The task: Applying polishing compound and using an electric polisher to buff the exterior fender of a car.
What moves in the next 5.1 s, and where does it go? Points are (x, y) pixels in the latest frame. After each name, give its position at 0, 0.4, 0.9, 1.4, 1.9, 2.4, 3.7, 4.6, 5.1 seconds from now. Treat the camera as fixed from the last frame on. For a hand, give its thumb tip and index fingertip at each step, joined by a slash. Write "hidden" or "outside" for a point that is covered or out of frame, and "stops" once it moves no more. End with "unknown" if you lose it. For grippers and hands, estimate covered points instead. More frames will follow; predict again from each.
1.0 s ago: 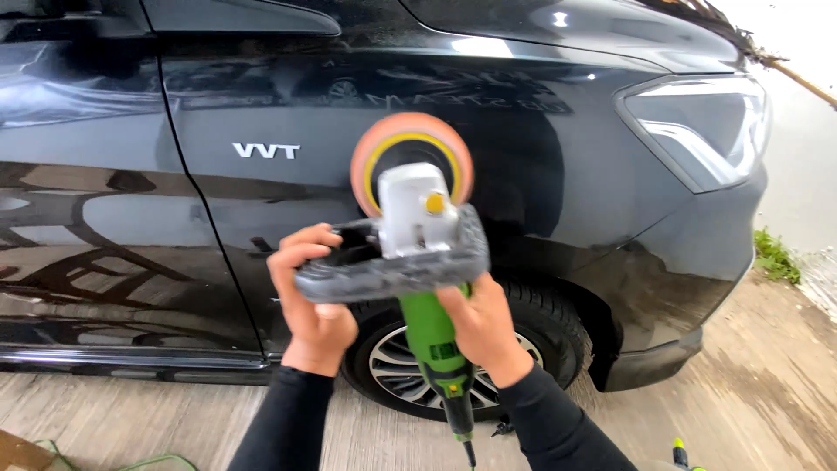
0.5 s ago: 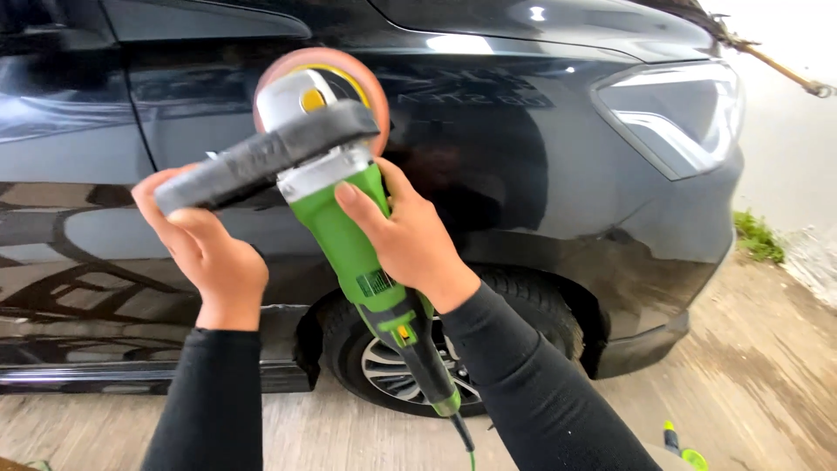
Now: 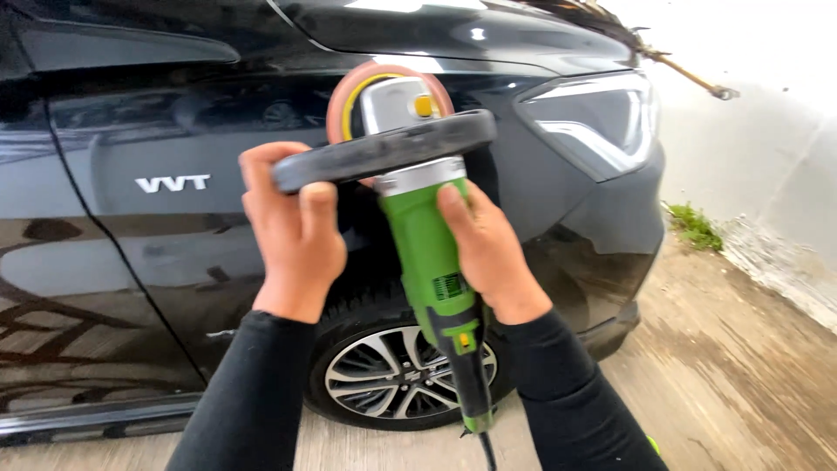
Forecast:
green electric polisher with orange pad: (424, 216) (513, 217) (395, 241) (277, 267) (355, 266) (504, 262) (335, 314) (460, 304) (533, 308)
left hand: (331, 173)/(307, 152) (490, 169)/(438, 138) (295, 256)/(285, 193) (109, 325)/(124, 259) (239, 308)/(228, 249) (462, 275)/(422, 215) (219, 394)/(204, 315) (406, 356)/(372, 292) (517, 340)/(473, 275)
right hand: (442, 187)/(427, 183) (556, 201)/(523, 206) (412, 225)/(402, 206) (283, 254)/(296, 207) (359, 254)/(368, 218) (527, 247)/(499, 242) (344, 316)/(343, 283) (482, 304)/(464, 306) (558, 300)/(526, 300)

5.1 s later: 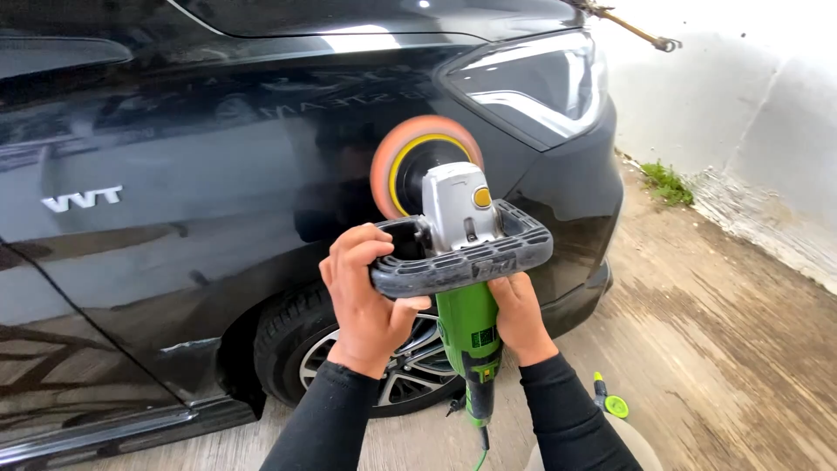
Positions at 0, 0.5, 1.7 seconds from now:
green electric polisher with orange pad: (464, 277) (505, 275) (597, 267)
left hand: (433, 310)/(392, 249) (509, 288)/(463, 233) (535, 389)/(503, 363)
right hand: (496, 267)/(467, 270) (538, 265)/(510, 270) (634, 289)/(589, 262)

